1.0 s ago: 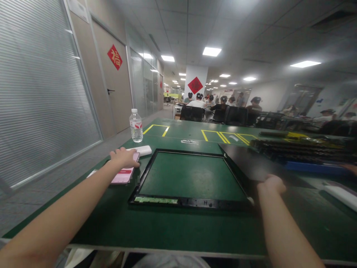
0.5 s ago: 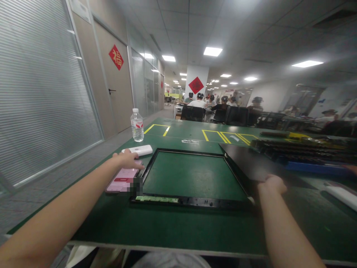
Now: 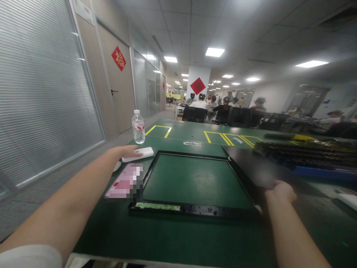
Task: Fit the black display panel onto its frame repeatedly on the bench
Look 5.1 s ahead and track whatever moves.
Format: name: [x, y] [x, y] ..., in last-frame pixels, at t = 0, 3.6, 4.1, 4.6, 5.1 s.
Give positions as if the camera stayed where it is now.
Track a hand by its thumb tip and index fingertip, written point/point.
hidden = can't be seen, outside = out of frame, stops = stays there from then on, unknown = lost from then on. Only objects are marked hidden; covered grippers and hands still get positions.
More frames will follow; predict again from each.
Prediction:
black display panel: [259, 168] [261, 169] [262, 168] [237, 164] [208, 159]
left hand: [143, 154]/[140, 149] [153, 142]/[146, 146] [175, 151]/[170, 152] [167, 166]/[165, 165] [154, 151]/[158, 153]

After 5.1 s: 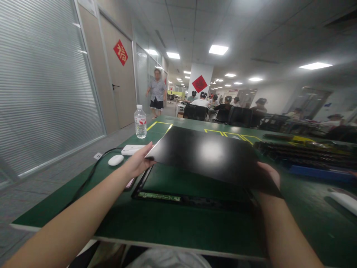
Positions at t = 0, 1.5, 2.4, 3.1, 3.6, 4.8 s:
black display panel: [208, 155] [192, 165] stops
left hand: [156, 145]/[160, 147] [160, 164]/[155, 154] [163, 170]/[159, 162] [163, 170]/[161, 161] unknown
right hand: [255, 164]/[255, 162] [240, 170]/[238, 170] [239, 173]/[237, 175] stops

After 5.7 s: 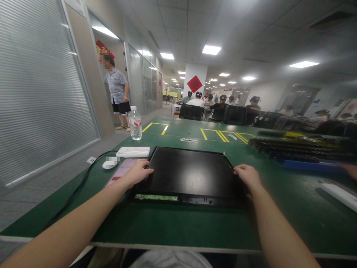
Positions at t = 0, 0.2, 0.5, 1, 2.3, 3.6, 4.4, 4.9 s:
left hand: [154, 170]/[152, 171] [154, 170]/[153, 171] [154, 172]/[152, 171] [153, 171]/[152, 172] [145, 191]/[162, 173] [143, 190]/[161, 175] [150, 181]/[158, 170] [146, 174]/[158, 169]

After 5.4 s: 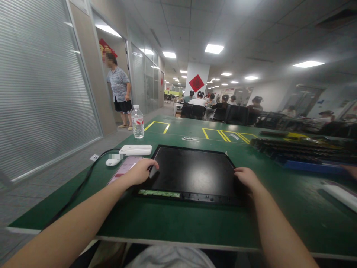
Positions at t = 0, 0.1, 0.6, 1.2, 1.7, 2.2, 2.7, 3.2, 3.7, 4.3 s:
left hand: [144, 172]/[158, 170] [145, 172]/[157, 171] [147, 172]/[159, 169] [147, 173]/[158, 166] [152, 169]/[154, 156] [152, 161]/[151, 154] [156, 160]/[151, 152] [155, 165]/[158, 157] [156, 158]/[158, 155] [160, 161]/[162, 148]
right hand: [236, 174]/[232, 171] [236, 174]/[232, 171] [236, 174]/[232, 171] [236, 173]/[231, 171] [237, 172]/[235, 170] [236, 172]/[234, 171] [235, 172]/[233, 171] [235, 172]/[233, 170] [235, 172]/[233, 170] [235, 169]/[237, 165]

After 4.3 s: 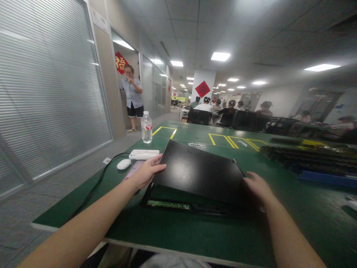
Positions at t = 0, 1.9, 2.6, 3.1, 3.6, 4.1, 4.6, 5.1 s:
black display panel: [201, 170] [276, 170] [267, 169] [264, 171] stops
left hand: [168, 166]/[170, 154] [169, 180]/[173, 175] [169, 183]/[173, 179] [159, 168]/[160, 162] [157, 158]/[151, 153] [153, 154]/[151, 151] [154, 144]/[149, 149] [154, 143]/[153, 144]
right hand: [245, 177]/[247, 174] [287, 175]/[291, 175] [282, 180]/[288, 180] [272, 180]/[276, 176] [272, 184]/[278, 182] stops

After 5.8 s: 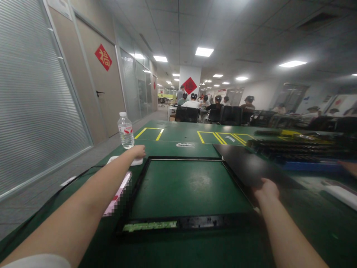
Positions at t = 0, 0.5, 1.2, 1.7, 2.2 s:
left hand: [146, 155]/[144, 153] [151, 149]/[148, 153] [146, 162]/[147, 157] stops

